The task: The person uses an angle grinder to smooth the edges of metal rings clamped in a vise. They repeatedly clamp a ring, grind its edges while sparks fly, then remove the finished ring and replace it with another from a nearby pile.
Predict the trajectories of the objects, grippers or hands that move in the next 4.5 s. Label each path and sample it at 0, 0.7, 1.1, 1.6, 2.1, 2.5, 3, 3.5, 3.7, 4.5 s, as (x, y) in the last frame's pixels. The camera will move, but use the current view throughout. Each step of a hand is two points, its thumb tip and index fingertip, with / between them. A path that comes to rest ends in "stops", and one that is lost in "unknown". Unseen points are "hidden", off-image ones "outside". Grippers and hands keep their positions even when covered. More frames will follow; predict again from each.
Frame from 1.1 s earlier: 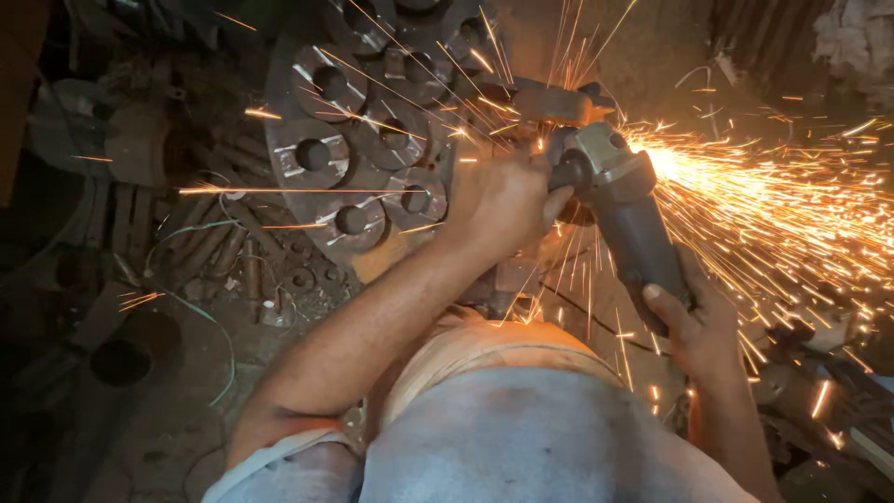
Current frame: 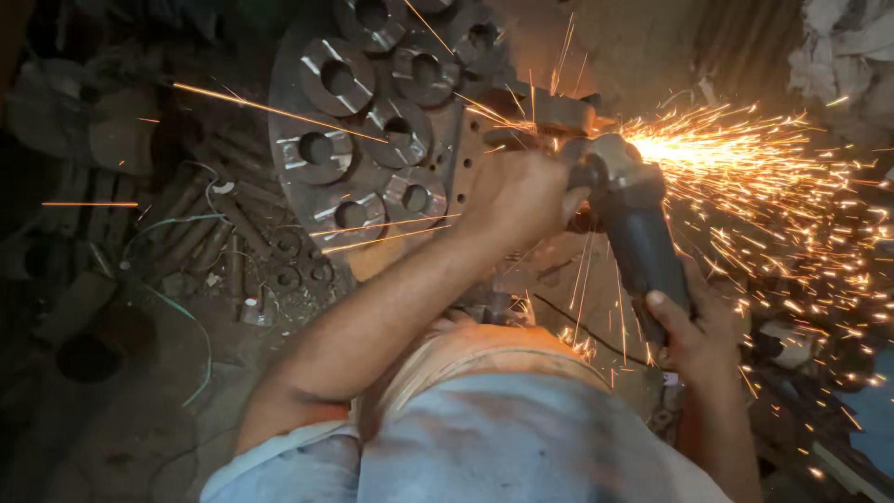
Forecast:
angle grinder: (633, 219) (631, 217) (647, 219) (632, 212) (624, 211) (621, 208) (630, 210) (621, 194) (621, 181) (654, 240)
left hand: (577, 196)/(551, 184) (571, 197)/(539, 191) (592, 195)/(569, 175) (575, 194)/(547, 181) (573, 190)/(541, 182) (572, 190)/(540, 181) (572, 193)/(539, 183) (572, 178)/(539, 174) (574, 167)/(542, 157) (601, 235)/(564, 236)
right hand: (651, 296)/(666, 256) (648, 298)/(658, 257) (665, 297)/(682, 253) (655, 289)/(668, 247) (651, 286)/(664, 243) (648, 284)/(660, 242) (648, 286)/(671, 243) (646, 264)/(663, 223) (648, 247)/(663, 206) (703, 320)/(707, 257)

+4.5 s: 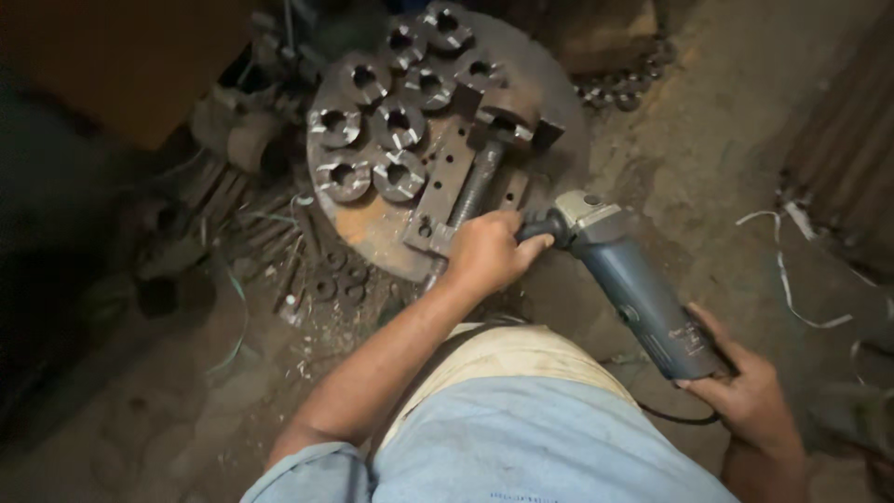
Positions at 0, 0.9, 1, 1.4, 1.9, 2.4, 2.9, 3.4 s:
angle grinder: (616, 265) (650, 249) (648, 252) (652, 253) (645, 252) (640, 267) (680, 302) (635, 171)
left hand: (549, 239)/(516, 237) (573, 274)/(536, 260) (573, 276)/(535, 262) (577, 276)/(541, 260) (570, 273)/(533, 261) (566, 283)/(533, 271) (604, 300)/(582, 260) (438, 302)/(417, 285)
right hand: (682, 381)/(693, 311) (706, 304)/(670, 246) (694, 310)/(664, 251) (690, 317)/(667, 259) (693, 319)/(668, 270) (690, 342)/(659, 291) (722, 361)/(642, 315) (620, 209)/(638, 203)

